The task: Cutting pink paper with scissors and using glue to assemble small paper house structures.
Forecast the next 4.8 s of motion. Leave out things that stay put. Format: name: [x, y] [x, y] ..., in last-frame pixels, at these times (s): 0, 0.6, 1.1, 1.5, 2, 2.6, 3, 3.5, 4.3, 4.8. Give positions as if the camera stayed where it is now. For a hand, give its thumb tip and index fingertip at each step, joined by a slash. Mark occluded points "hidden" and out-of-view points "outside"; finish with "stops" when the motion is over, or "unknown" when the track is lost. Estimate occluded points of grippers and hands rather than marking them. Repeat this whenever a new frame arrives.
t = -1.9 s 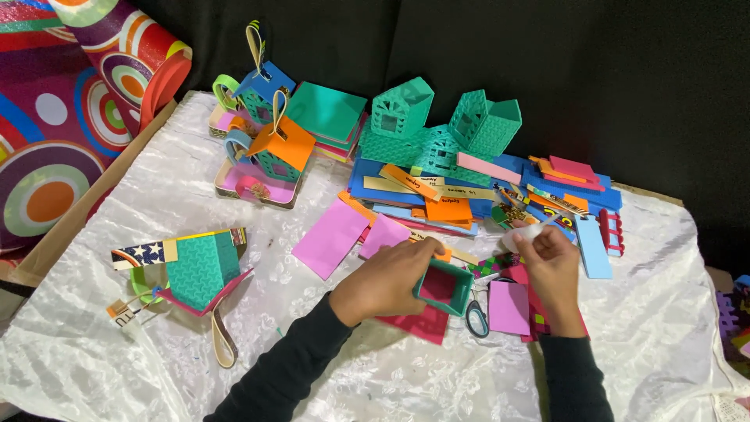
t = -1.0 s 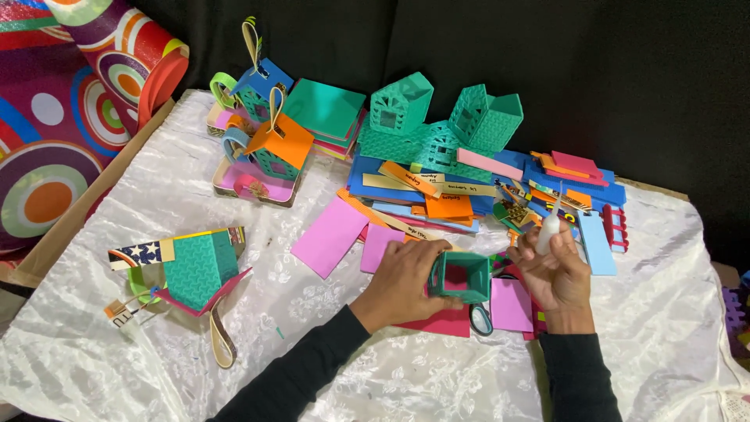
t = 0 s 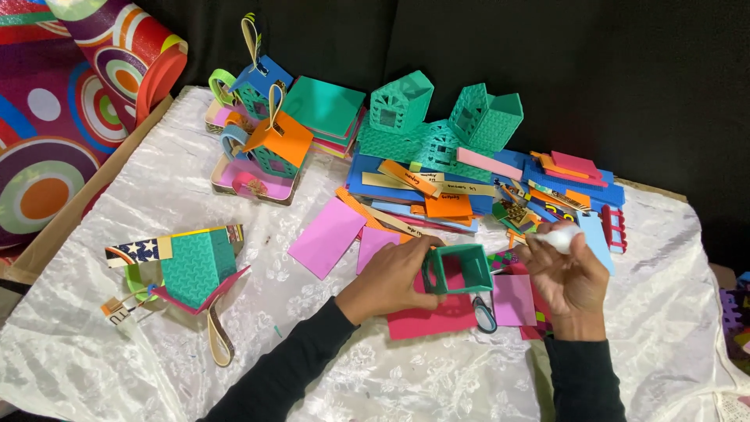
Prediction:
teal foam house frame: [458, 270] [470, 304] [454, 279] [454, 271] [462, 278] [467, 287] [472, 288] [472, 287] [466, 297] [468, 300]
white glue bottle: [559, 238] [569, 263] [559, 252] [549, 245] [532, 240] [537, 235] [545, 237] [569, 242] [555, 242] [540, 253]
red foam sheet: [430, 313] [421, 342] [422, 322] [429, 317] [435, 320] [437, 322] [438, 327] [432, 332] stops
left hand: [440, 304]/[441, 245] [438, 331]/[462, 270] [439, 309]/[429, 270] [443, 297]/[438, 253] [463, 312]/[451, 242] [456, 315]/[458, 260] [464, 321]/[459, 264] [471, 324]/[460, 259] [453, 328]/[467, 264] [448, 326]/[461, 270]
right hand: [578, 236]/[557, 226] [581, 252]/[553, 238] [574, 235]/[553, 222] [564, 227]/[540, 219] [549, 227]/[528, 218] [556, 225]/[542, 211] [559, 227]/[554, 211] [579, 232]/[582, 222] [562, 232]/[562, 221] [543, 248]/[541, 229]

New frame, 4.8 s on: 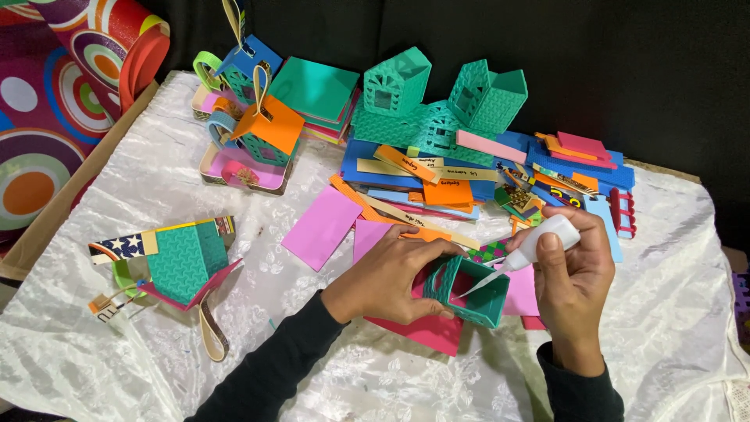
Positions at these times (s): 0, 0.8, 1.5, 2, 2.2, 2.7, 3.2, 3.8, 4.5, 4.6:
white glue bottle: [544, 241] [544, 241] [549, 241] [552, 241] [553, 241] [559, 241] [562, 240] [566, 241] stops
right hand: [547, 236]/[545, 215] [544, 237]/[546, 217] [551, 236]/[554, 216] [551, 238]/[557, 217] [552, 236]/[557, 217] [560, 236]/[566, 216] [562, 235]/[569, 219] [566, 236]/[576, 219] [573, 237]/[586, 220] [571, 238]/[584, 221]

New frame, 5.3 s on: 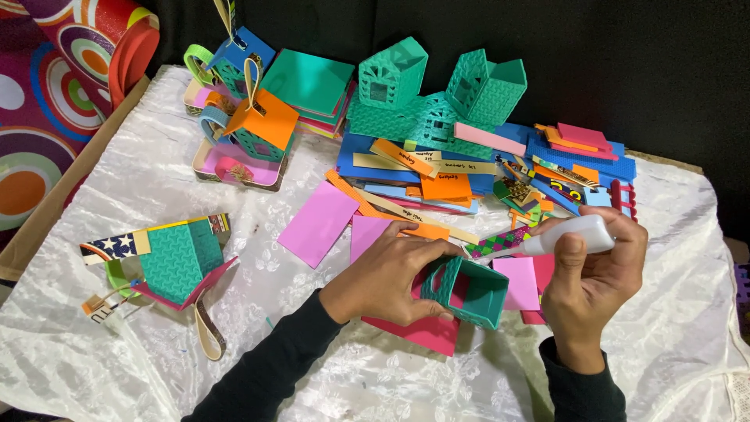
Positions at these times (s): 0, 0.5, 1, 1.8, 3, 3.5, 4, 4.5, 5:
white glue bottle: [573, 238] [568, 234] [542, 240] [544, 253] [561, 256] [565, 257] [573, 258] [579, 238] [582, 231]
right hand: [572, 235]/[589, 218] [575, 226]/[574, 212] [540, 233]/[539, 211] [543, 250]/[548, 225] [559, 255]/[563, 230] [562, 255]/[566, 231] [572, 257]/[578, 233] [585, 227]/[583, 213] [589, 223]/[592, 209]

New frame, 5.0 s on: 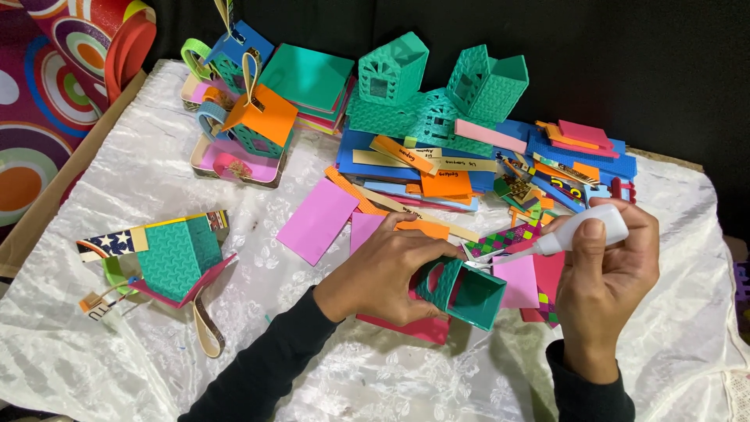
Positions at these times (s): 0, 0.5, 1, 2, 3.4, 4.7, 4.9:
teal foam house frame: [462, 292] [462, 291] [464, 293] [465, 297] [460, 290] [488, 290] [488, 290]
white glue bottle: [585, 230] [586, 235] [589, 234] [604, 209] [589, 223] stops
small pink foam rectangle: [517, 281] [517, 281] [517, 281] [517, 281] [517, 281] [458, 274] [458, 272]
left hand: [442, 320]/[461, 257] [444, 321]/[460, 256] [444, 318]/[471, 252] [451, 325]/[462, 267] [447, 317]/[449, 261] [413, 242]/[438, 236] [436, 266]/[443, 249]
right hand: [592, 221]/[595, 207] [591, 226]/[603, 212] [593, 223]/[605, 212] [608, 209]/[622, 211] [542, 271]/[565, 264] [475, 257]/[472, 237] [476, 249]/[469, 225]

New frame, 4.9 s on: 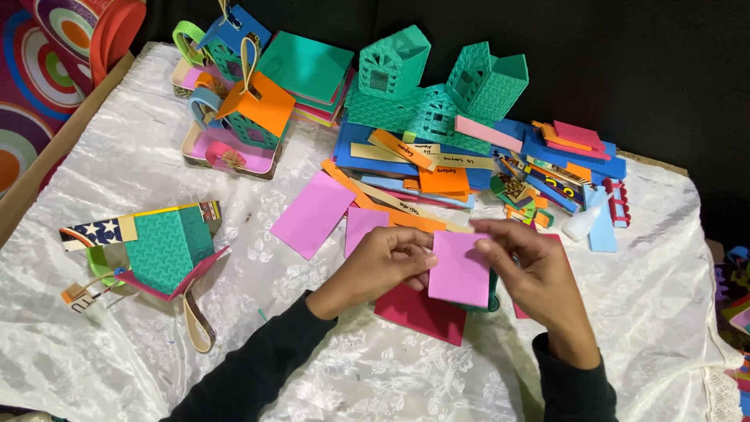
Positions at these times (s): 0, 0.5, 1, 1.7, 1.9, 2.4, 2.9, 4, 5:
teal foam house frame: [489, 293] [489, 293] [489, 293] [489, 293] [489, 293] [489, 293] [489, 293] [442, 217] [440, 220]
small pink foam rectangle: [459, 268] [445, 270] [449, 281] [452, 282] [451, 281] [449, 279] [460, 271] [532, 252] [462, 248]
red foam sheet: [418, 308] [418, 308] [418, 308] [418, 308] [418, 308] [418, 308] [418, 308] [417, 261] [438, 278]
left hand: [433, 262]/[441, 245] [424, 264]/[435, 239] [428, 273]/[440, 246] [432, 273]/[442, 248] [431, 270]/[440, 248] [429, 269]/[438, 249] [435, 264]/[441, 239] [414, 239]/[413, 218] [425, 243]/[412, 206]
right hand: [475, 246]/[469, 221] [492, 269]/[475, 241] [493, 258]/[478, 249] [492, 261]/[480, 258] [491, 260]/[480, 258] [496, 297]/[486, 241] [460, 318]/[461, 242] [550, 252]/[551, 236] [490, 238]/[494, 230]

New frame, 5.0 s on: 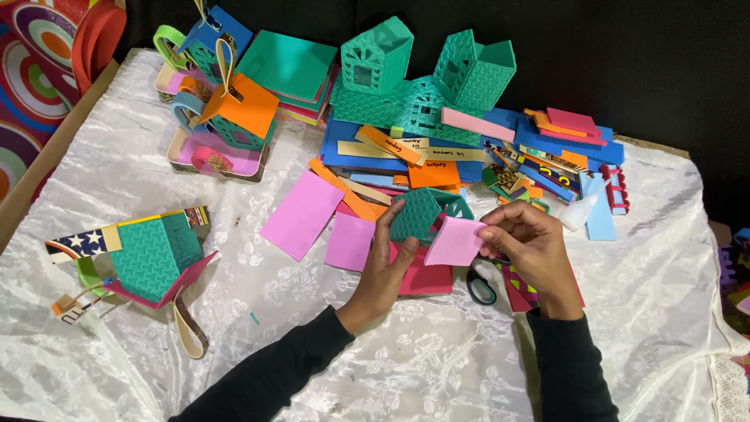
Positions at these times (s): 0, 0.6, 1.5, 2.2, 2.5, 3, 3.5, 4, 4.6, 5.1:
teal foam house frame: [427, 216] [426, 218] [434, 226] [431, 224] [431, 225] [432, 226] [432, 227] [434, 234] stops
small pink foam rectangle: [455, 243] [451, 242] [472, 262] [455, 250] [455, 250] [458, 250] [455, 251] [462, 267] [462, 270] [467, 264]
left hand: [415, 240]/[403, 202] [419, 244]/[402, 203] [421, 245]/[404, 205] [426, 250]/[407, 209] [428, 250]/[411, 211] [427, 253]/[415, 223] [421, 251]/[411, 239] [437, 277]/[407, 249] [443, 288]/[413, 249] [441, 282]/[414, 248]
right hand: [483, 231]/[487, 223] [480, 232]/[482, 225] [492, 243]/[491, 238] [482, 244]/[482, 235] [481, 247]/[484, 236] [481, 244]/[484, 235] [477, 248]/[481, 236] [479, 270]/[483, 242] [459, 278]/[453, 272] [454, 275]/[453, 261]

